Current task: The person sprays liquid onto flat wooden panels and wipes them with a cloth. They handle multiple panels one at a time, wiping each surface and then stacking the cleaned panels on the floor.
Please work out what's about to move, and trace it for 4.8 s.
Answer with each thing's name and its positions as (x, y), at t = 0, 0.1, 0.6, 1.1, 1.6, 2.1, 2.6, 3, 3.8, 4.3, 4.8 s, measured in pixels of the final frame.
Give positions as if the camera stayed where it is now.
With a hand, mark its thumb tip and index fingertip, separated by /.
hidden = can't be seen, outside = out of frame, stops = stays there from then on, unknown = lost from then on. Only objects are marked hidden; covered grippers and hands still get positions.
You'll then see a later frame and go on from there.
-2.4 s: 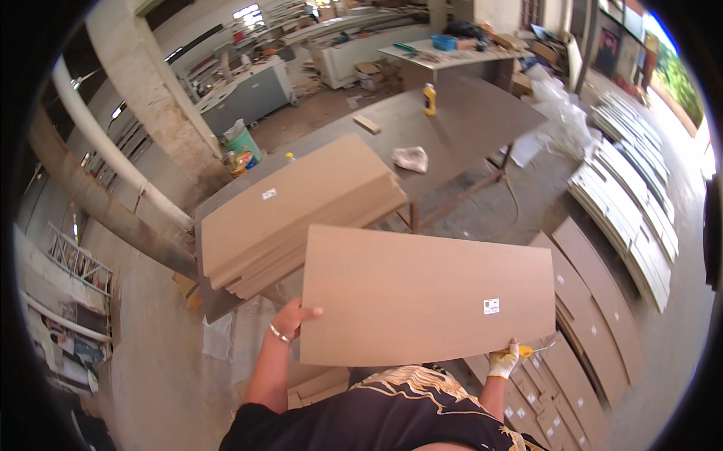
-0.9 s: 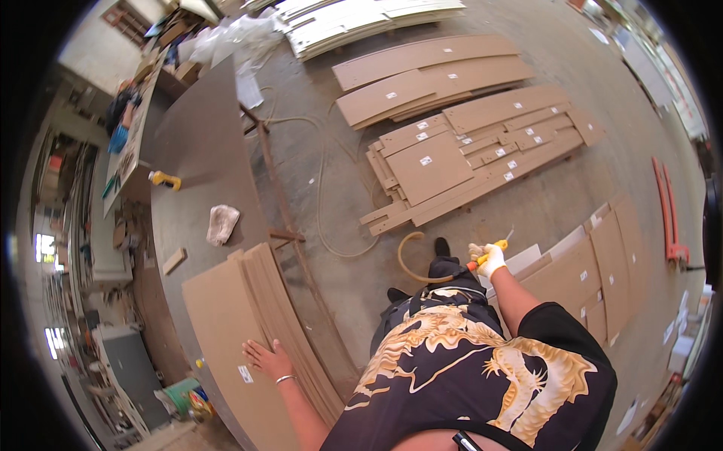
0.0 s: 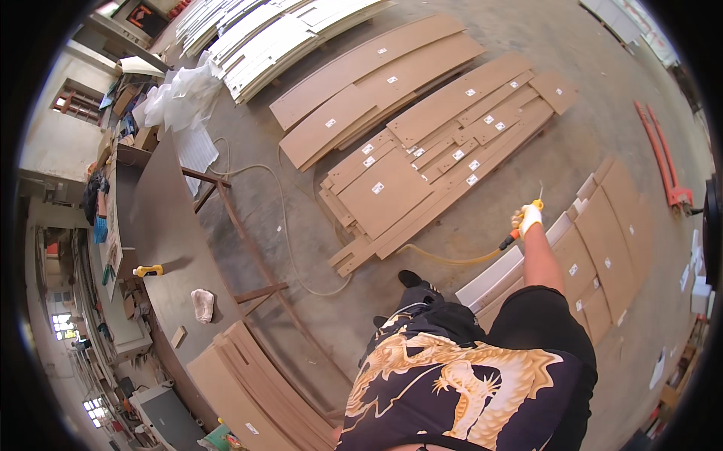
yellow air blow gun with hose: (529, 214) (533, 211) (413, 270) (482, 245) (401, 277) (480, 272) (361, 291) (396, 271) (452, 255) (471, 244) (319, 217)
left hand: (327, 417)/(319, 419) (342, 410)/(335, 411) (335, 379)/(333, 375) (336, 400)/(332, 395) (269, 410)/(255, 407) (275, 408)/(253, 403) (277, 406)/(254, 402) (279, 405)/(256, 401) (278, 406)/(255, 403) stops
right hand: (519, 208)/(518, 210) (525, 204)/(524, 205) (406, 270)/(409, 270) (470, 246)/(472, 249) (385, 301)/(386, 304) (455, 297)/(454, 302) (338, 336)/(337, 329) (362, 311)/(360, 316) (440, 283)/(426, 284) (440, 284)/(440, 282) (351, 350)/(348, 341)

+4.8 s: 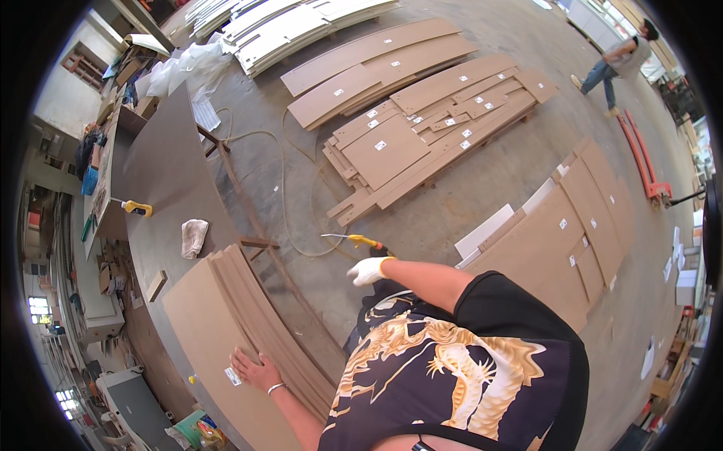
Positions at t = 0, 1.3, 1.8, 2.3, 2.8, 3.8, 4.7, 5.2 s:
folded off-white cloth: (194, 238) (194, 238) (194, 238) (194, 238) (191, 240) (158, 272) (190, 311) (164, 317)
clear plastic bottle with yellow cap: (193, 379) (193, 379) (193, 379) (193, 379) (193, 379) (193, 379) (226, 374) (218, 404)
left hand: (260, 357)/(235, 349) (265, 356)/(240, 349) (270, 352)/(243, 347) (281, 354)/(255, 349) (269, 362)/(261, 360) (224, 377)/(220, 378) (235, 376)/(226, 378) (221, 416)/(223, 417)
right hand: (357, 281)/(353, 275) (401, 261)/(400, 260) (385, 256)/(385, 256) (323, 242)/(319, 243) (211, 244)/(203, 243) (163, 260)/(164, 259) (194, 289)/(196, 292) (188, 329)/(180, 322)

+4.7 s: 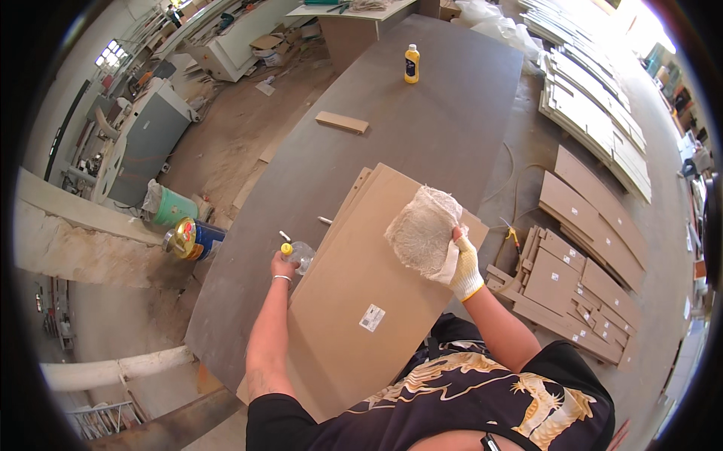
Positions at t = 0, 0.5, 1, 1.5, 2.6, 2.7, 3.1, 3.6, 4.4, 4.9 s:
folded off-white cloth: (426, 232) (417, 210) (347, 304) (395, 281) (374, 247) (375, 248) (396, 228) (332, 252) (453, 211) (440, 200)
clear plastic bottle with yellow cap: (298, 256) (282, 288) (282, 288) (282, 288) (282, 253) (287, 242) (294, 235) (281, 254) (274, 287) (274, 287)
left hand: (299, 265)/(287, 252) (258, 289)/(255, 288) (302, 330)/(315, 294) (321, 339)/(322, 329) (289, 258)/(287, 243) (299, 245)/(301, 231) (321, 235)/(323, 226) (283, 265)/(271, 251) (331, 356)/(313, 342) (360, 370)/(341, 354)
right hand: (455, 228)/(435, 221) (410, 244)/(404, 224) (431, 299)/(388, 283) (410, 268)/(396, 262) (387, 244)/(376, 233) (382, 244)/(371, 233) (406, 218)/(385, 217) (370, 224)/(344, 228) (437, 229)/(434, 204) (421, 207)/(408, 186)

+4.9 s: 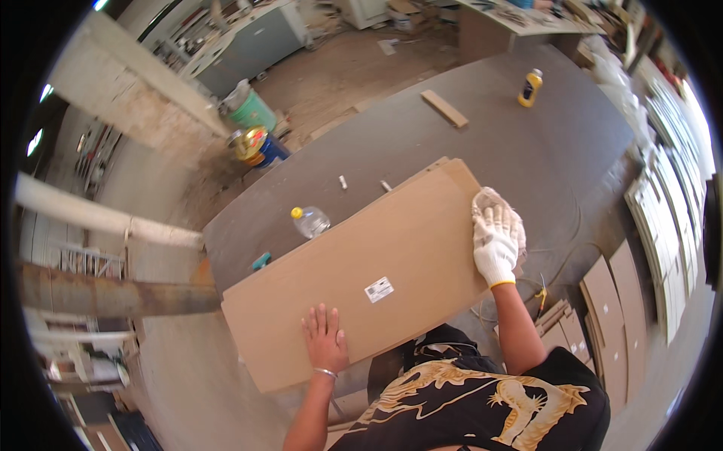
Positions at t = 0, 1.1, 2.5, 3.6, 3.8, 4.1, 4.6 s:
folded off-white cloth: (498, 220) (240, 357) (316, 365) (506, 253) (507, 258) (490, 205) (325, 252)
left hand: (341, 333)/(334, 309) (374, 321)/(366, 300) (322, 290)/(314, 267) (310, 298)/(310, 275) (317, 303)/(319, 280) (327, 310)/(329, 289) (396, 346)/(382, 312)
right hand: (478, 217)/(476, 192) (238, 349)/(232, 351) (324, 388)/(311, 378) (483, 277)/(481, 271) (488, 267)/(498, 248) (477, 213)/(475, 198) (335, 266)/(326, 263)

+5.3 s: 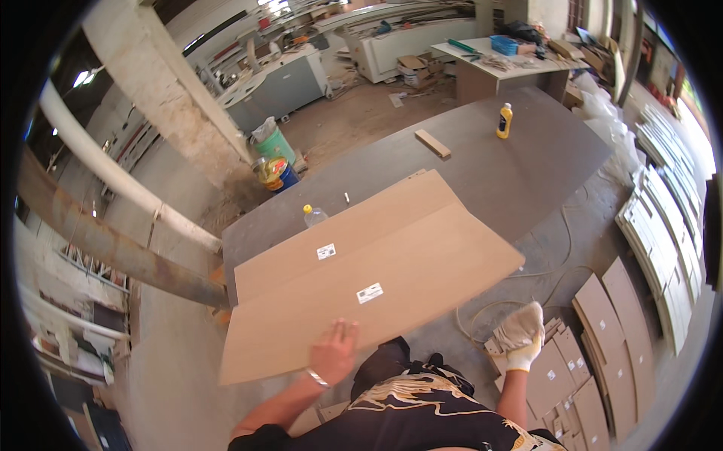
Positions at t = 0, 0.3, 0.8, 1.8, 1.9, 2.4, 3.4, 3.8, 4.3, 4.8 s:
brown wooden panel with white label: (367, 295) (343, 216) (364, 254) (360, 269) stops
folded off-white cloth: (520, 329) (511, 339) (505, 329) (475, 246) (474, 243) (460, 201) (242, 337) (248, 309) (363, 296) (361, 305)
left hand: (348, 343)/(353, 320) (284, 209)/(276, 206) (319, 209)/(311, 219) (333, 295)/(333, 273) (333, 295)/(333, 274) (348, 296)/(347, 274) (361, 267)/(365, 253) (375, 319)/(376, 300) (367, 354)/(365, 340) (332, 323)/(315, 301)
right hand: (541, 327)/(533, 313) (527, 342)/(519, 327) (513, 334)/(512, 323) (464, 254)/(467, 238) (458, 256)/(461, 240) (457, 203)/(448, 190) (243, 333)/(240, 338) (259, 320)/(251, 324) (382, 317)/(371, 313) (369, 331)/(353, 317)

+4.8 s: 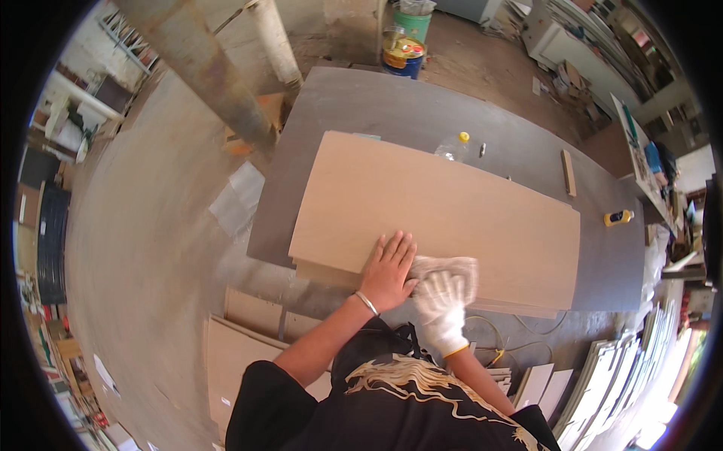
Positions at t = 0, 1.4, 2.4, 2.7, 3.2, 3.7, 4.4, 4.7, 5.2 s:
brown wooden panel with white label: (438, 220) (429, 272) (244, 420) (255, 432) (270, 441) (271, 440) hidden hidden hidden
folded off-white cloth: (445, 276) hidden (339, 404) (339, 404) (353, 381) (413, 354) (547, 291) (571, 272) (501, 178)
left hand: (415, 281)/(414, 244) (475, 327)/(471, 308) (285, 436)/(285, 437) (279, 442)/(281, 445) (278, 449)/(273, 450) (369, 368)/(364, 365) (449, 248)/(452, 224) (459, 263)/(460, 234) (496, 278)/(493, 252)
right hand: (432, 304)/(430, 283) (595, 245)/(592, 233) (332, 400)/(327, 393) (328, 400)/(327, 393) (348, 377)/(343, 371) (420, 345)/(413, 339) (534, 308)/(536, 293) (560, 274)/(561, 262) (491, 187)/(484, 174)

